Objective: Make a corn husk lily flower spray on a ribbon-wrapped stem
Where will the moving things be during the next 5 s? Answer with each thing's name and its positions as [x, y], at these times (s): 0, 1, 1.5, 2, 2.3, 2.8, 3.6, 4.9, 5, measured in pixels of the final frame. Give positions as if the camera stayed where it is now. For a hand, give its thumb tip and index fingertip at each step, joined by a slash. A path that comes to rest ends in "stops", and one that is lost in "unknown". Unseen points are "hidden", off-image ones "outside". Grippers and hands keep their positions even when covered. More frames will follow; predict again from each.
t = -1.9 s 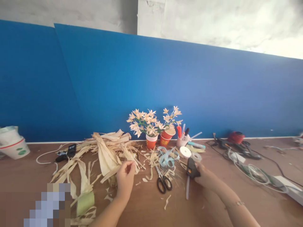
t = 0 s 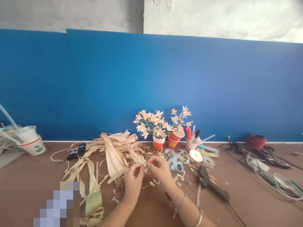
left hand: [143, 167]/[144, 168] [145, 168]/[146, 169] [146, 167]/[146, 169] [149, 168]/[149, 170] [149, 169]/[149, 170] [149, 169]/[147, 169] [148, 169]/[147, 171] [153, 172]/[149, 170] [152, 171]/[149, 171]

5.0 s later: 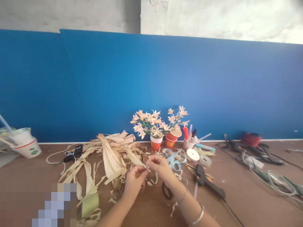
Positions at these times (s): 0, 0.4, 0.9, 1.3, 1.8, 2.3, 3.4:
right hand: [147, 163]/[149, 165] [147, 163]/[149, 165] [147, 164]/[148, 166] [148, 164]/[149, 167] [147, 164]/[149, 166] [147, 164]/[149, 166] [160, 163]/[158, 166]

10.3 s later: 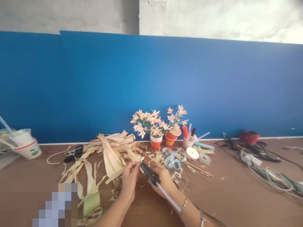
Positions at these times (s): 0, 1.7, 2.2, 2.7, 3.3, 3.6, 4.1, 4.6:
black hot glue gun: [150, 174] [157, 172] [195, 165] [203, 173] stops
small corn husk lily flower: [141, 160] [142, 166] [143, 165] [144, 165] [146, 166] stops
left hand: [140, 162]/[140, 166] [146, 167]/[145, 169] [143, 163]/[143, 166] [143, 164]/[142, 167] [145, 166]/[144, 171] [146, 166]/[145, 171] [147, 168]/[147, 171] [147, 169]/[147, 172]
right hand: [153, 180]/[151, 179] [156, 177]/[158, 178] [196, 174]/[192, 167] [160, 176]/[156, 179] [151, 166]/[150, 166] [151, 167]/[147, 165] stops

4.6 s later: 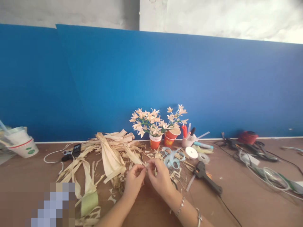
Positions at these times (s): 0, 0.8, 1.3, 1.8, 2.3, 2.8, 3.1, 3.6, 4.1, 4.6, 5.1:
right hand: [151, 168]/[148, 165] [154, 159]/[153, 165] [150, 167]/[152, 170] [147, 168]/[150, 172] [148, 168]/[150, 171] [149, 168]/[151, 168] [147, 172]/[147, 172] [148, 172]/[148, 176] [151, 164]/[151, 168] [150, 163]/[153, 169] [146, 168]/[150, 174]

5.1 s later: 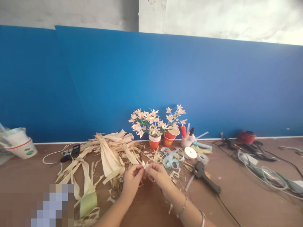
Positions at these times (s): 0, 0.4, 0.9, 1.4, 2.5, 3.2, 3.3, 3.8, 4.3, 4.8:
black hot glue gun: [201, 172] [201, 172] [201, 172] [201, 172] hidden [170, 172] [159, 175] [156, 178] stops

